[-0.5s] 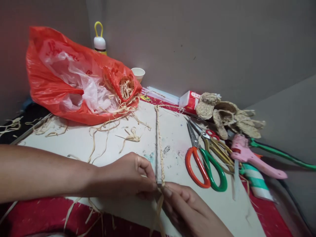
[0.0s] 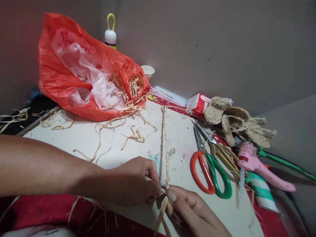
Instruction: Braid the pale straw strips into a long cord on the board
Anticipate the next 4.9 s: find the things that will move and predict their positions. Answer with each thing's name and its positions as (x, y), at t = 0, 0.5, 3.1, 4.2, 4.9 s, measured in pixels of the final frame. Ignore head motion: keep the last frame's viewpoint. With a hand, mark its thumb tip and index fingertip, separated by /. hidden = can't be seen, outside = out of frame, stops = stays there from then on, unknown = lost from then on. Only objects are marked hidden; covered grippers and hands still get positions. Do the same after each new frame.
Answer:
left hand: (158, 193)/(156, 188) (155, 190)/(153, 189) (158, 201)/(163, 185) (164, 188)/(155, 193) (176, 195)/(160, 202)
right hand: (167, 188)/(167, 213) (160, 188)/(167, 212) (159, 190)/(157, 209) (161, 191)/(163, 208) (162, 193)/(162, 208)

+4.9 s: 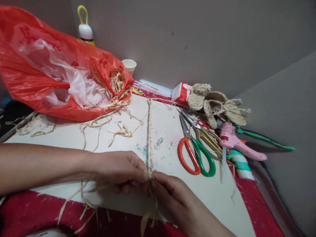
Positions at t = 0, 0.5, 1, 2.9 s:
left hand: (158, 181)/(145, 191) (150, 184)/(142, 193) (149, 182)/(140, 191) (152, 185)/(146, 200)

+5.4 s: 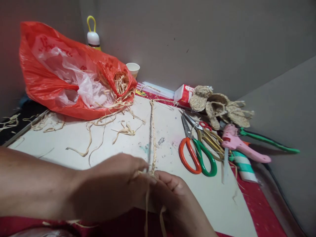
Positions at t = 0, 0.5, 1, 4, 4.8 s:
pale braided straw cord: (155, 157) (150, 155) (146, 156) (150, 157) (148, 159)
right hand: (146, 175)/(147, 192) (147, 175)/(151, 194) (145, 177)/(141, 191) (139, 177)/(143, 197) (141, 179)/(140, 194)

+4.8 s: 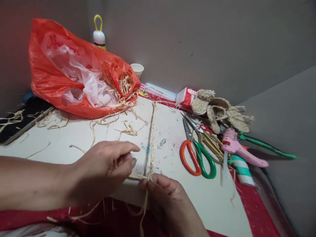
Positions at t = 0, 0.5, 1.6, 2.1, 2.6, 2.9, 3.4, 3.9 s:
pale braided straw cord: (152, 159) (150, 158) (148, 162) (151, 162) (148, 160) (149, 158) (145, 161) (146, 162)
left hand: (137, 166)/(139, 167) (143, 183)/(137, 186) (146, 185)/(137, 188) (157, 183)/(147, 194) (147, 185)/(137, 190) (145, 186)/(136, 189) (141, 187)/(132, 189) (147, 186)/(135, 191)
right hand: (145, 179)/(143, 192) (146, 180)/(143, 194) (149, 189)/(154, 209) (145, 204)/(138, 210) unknown

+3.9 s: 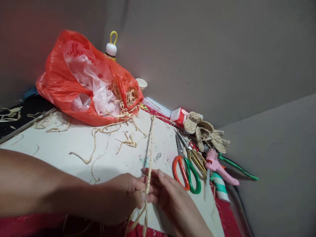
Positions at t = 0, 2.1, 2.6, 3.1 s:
left hand: (151, 202)/(140, 207) (145, 191)/(147, 190) (142, 193)/(135, 206) (147, 199)/(142, 209)
right hand: (156, 170)/(146, 172) (145, 196)/(146, 215) (145, 199)/(144, 219) (145, 199)/(145, 219)

